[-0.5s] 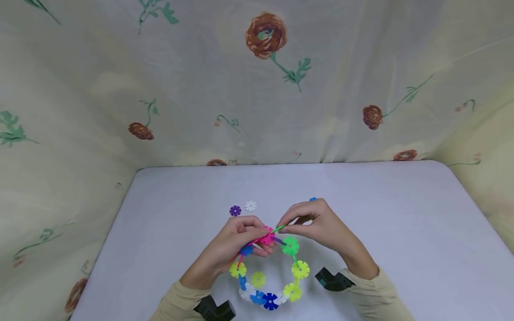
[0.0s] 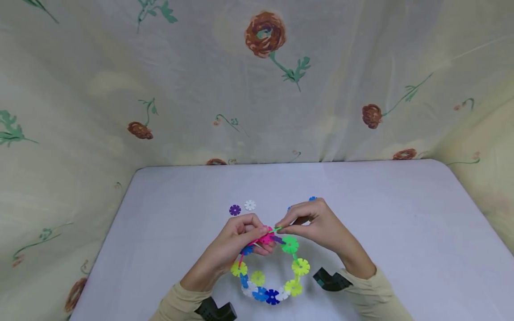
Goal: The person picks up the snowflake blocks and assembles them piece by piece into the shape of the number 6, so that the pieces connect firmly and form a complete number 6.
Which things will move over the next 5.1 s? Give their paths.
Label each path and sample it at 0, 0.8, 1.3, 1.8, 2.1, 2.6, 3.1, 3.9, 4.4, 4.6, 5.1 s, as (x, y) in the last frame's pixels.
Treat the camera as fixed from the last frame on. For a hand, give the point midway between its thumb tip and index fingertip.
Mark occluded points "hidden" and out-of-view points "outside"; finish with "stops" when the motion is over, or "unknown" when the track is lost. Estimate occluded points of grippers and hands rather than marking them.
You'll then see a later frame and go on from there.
multicolored snowflake block ring assembly: (270, 267) (271, 267) (269, 267) (273, 268) (274, 270) (274, 275) (278, 273) (249, 218) (255, 225) (258, 230) (278, 250)
blue snowflake block: (260, 294) (264, 294) (260, 293) (267, 297) (266, 300) (264, 309) (271, 306) (264, 236) (268, 247) (269, 255) (280, 276)
green snowflake block: (278, 229) (275, 230) (273, 231) (275, 228) (274, 227) (275, 229) (272, 223) (229, 191) (234, 193) (240, 197) (266, 217)
yellow snowflake block: (258, 278) (258, 278) (258, 278) (258, 278) (258, 278) (258, 278) (258, 278) (258, 278) (258, 274) (278, 261) (305, 196)
left hand: (273, 227) (271, 226) (270, 226) (271, 225) (272, 226) (270, 231) (266, 224) (241, 192) (242, 192) (248, 196) (274, 217)
right hand: (284, 226) (282, 227) (282, 229) (282, 226) (282, 224) (283, 228) (280, 212) (263, 272) (265, 269) (282, 250) (307, 194)

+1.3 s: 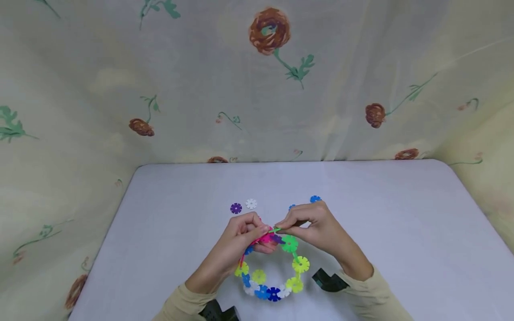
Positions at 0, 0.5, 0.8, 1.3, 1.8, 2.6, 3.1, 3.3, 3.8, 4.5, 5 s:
multicolored snowflake block ring assembly: (271, 266) (275, 267) (276, 270) (276, 274) (280, 272) (251, 216) (257, 224) (261, 229) (280, 249) (278, 256) (280, 261)
blue snowflake block: (262, 292) (268, 296) (268, 299) (266, 308) (273, 306) (266, 235) (270, 246) (271, 254) (282, 276) (276, 280) (275, 287)
green snowflake block: (275, 230) (277, 227) (276, 226) (279, 228) (276, 222) (232, 189) (238, 192) (243, 196) (269, 216) (278, 226) (277, 224)
yellow snowflake block: (259, 276) (259, 276) (259, 276) (259, 276) (259, 276) (259, 276) (259, 273) (279, 260) (308, 195) (289, 217) (285, 217)
left hand: (272, 225) (274, 224) (274, 225) (272, 230) (269, 223) (243, 191) (244, 191) (250, 195) (276, 216) (283, 224) (281, 222)
right hand: (284, 228) (284, 225) (285, 223) (285, 227) (282, 212) (264, 271) (267, 268) (284, 249) (310, 194) (293, 211) (290, 212)

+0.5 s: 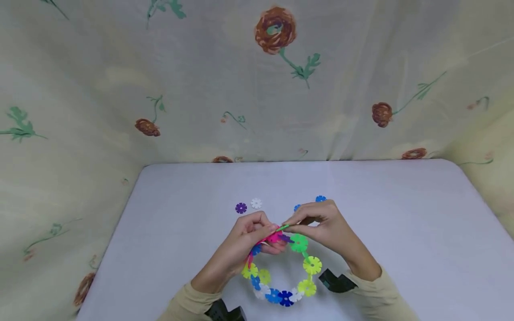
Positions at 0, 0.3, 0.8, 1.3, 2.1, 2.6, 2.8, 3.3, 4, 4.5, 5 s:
multicolored snowflake block ring assembly: (280, 267) (281, 270) (282, 274) (285, 272) (257, 216) (262, 223) (266, 229) (285, 249) (284, 257) (285, 261) (286, 264)
blue snowflake block: (274, 296) (273, 299) (272, 308) (279, 306) (271, 235) (276, 246) (276, 254) (287, 276) (281, 280) (281, 288) (282, 291)
green snowflake block: (283, 227) (282, 226) (284, 228) (281, 222) (237, 189) (243, 192) (249, 196) (274, 216) (283, 226) stops
yellow snowflake block: (264, 276) (264, 276) (264, 276) (264, 276) (264, 276) (264, 272) (284, 261) (314, 195) (294, 217) stops
left hand: (279, 224) (280, 225) (277, 230) (274, 222) (248, 191) (250, 191) (255, 195) (281, 216) (288, 224) stops
right hand: (290, 225) (290, 223) (291, 227) (288, 211) (269, 271) (272, 268) (289, 249) (315, 194) (298, 211) stops

